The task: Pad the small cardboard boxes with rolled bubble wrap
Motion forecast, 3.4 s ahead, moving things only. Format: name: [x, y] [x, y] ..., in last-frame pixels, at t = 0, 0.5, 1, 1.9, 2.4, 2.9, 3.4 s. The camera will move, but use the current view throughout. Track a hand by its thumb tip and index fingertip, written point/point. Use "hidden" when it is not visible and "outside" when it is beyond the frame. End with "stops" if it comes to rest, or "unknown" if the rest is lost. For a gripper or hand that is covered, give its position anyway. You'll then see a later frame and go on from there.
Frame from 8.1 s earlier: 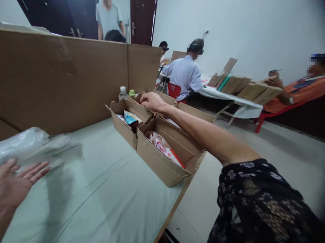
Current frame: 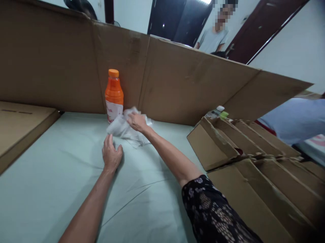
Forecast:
small cardboard box with red snack packets: [241, 199] [241, 199] [248, 204] [141, 186] [118, 164] [111, 160] [105, 157]
left hand: [119, 145]/[111, 134] [120, 148]/[111, 134] [127, 153]/[117, 142] outside/[96, 209] [105, 193]/[97, 187] unknown
right hand: [127, 122]/[127, 117] [140, 150]/[138, 147] [294, 227]/[292, 213] outside/[229, 232] [160, 196]/[164, 172] [160, 145]/[156, 139] [168, 128]/[167, 127]

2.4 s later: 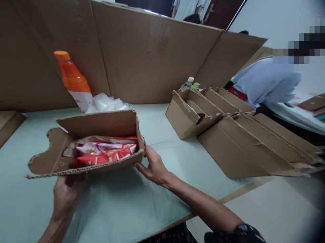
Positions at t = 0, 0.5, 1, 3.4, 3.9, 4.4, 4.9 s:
small cardboard box with red snack packets: [94, 147] [89, 146] [84, 145] [65, 144] stops
long bubble wrap strip: hidden hidden [131, 107] [123, 145] [124, 181] [128, 187] [137, 132]
curled bubble wrap piece: hidden hidden hidden hidden [150, 135] [148, 134] [133, 99]
right hand: [135, 164]/[135, 145] [136, 124]/[132, 120] [140, 107]/[139, 106] [142, 141]/[136, 143] [133, 140]/[132, 145] [151, 139]/[146, 135] [142, 108]/[137, 102]

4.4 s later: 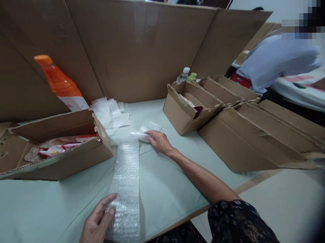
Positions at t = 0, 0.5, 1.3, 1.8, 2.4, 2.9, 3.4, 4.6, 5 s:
long bubble wrap strip: [126, 189] [132, 132] [128, 133] [129, 132] [129, 131] [129, 131] [129, 129] [141, 187] [142, 183]
curled bubble wrap piece: [145, 133] [125, 98] hidden hidden hidden hidden hidden hidden hidden
folded bubble wrap piece: hidden hidden [93, 118] hidden hidden [81, 101] [102, 85] [99, 104] [99, 104]
flattened bubble wrap roll: hidden hidden hidden hidden hidden hidden hidden [127, 143] [124, 133]
left hand: [112, 201]/[113, 195] [139, 142]/[128, 126] [137, 141]/[141, 137] [137, 141]/[141, 137] [137, 141]/[141, 137] [137, 141]/[141, 137] [137, 141]/[141, 137] [134, 204]/[138, 191] [138, 199]/[142, 190]
right hand: [147, 138]/[142, 134] [134, 106]/[130, 100] [99, 112]/[92, 113] unknown

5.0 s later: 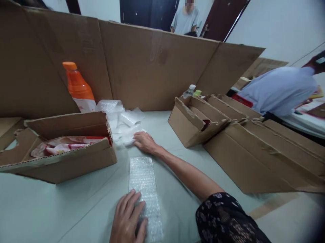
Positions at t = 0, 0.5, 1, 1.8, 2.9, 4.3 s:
long bubble wrap strip: [145, 196] [144, 187] [141, 196] [144, 217] [142, 217] [145, 215]
flattened bubble wrap roll: [129, 138] [108, 99] hidden hidden hidden hidden
left hand: [139, 214]/[144, 204] [138, 210]/[144, 202] [134, 213]/[137, 197] outside/[128, 218] outside/[131, 224] [92, 194]/[92, 175]
right hand: [134, 145]/[132, 138] [112, 110]/[111, 103] [172, 231]/[157, 210] [160, 232]/[153, 229] [148, 237]/[146, 231] [150, 206]/[148, 207]

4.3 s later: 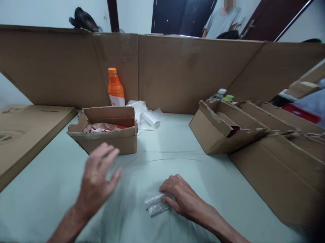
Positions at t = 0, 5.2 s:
left hand: [120, 168]/[123, 152] [83, 144]/[75, 137]
right hand: [163, 197]/[161, 198] [113, 163]/[110, 151]

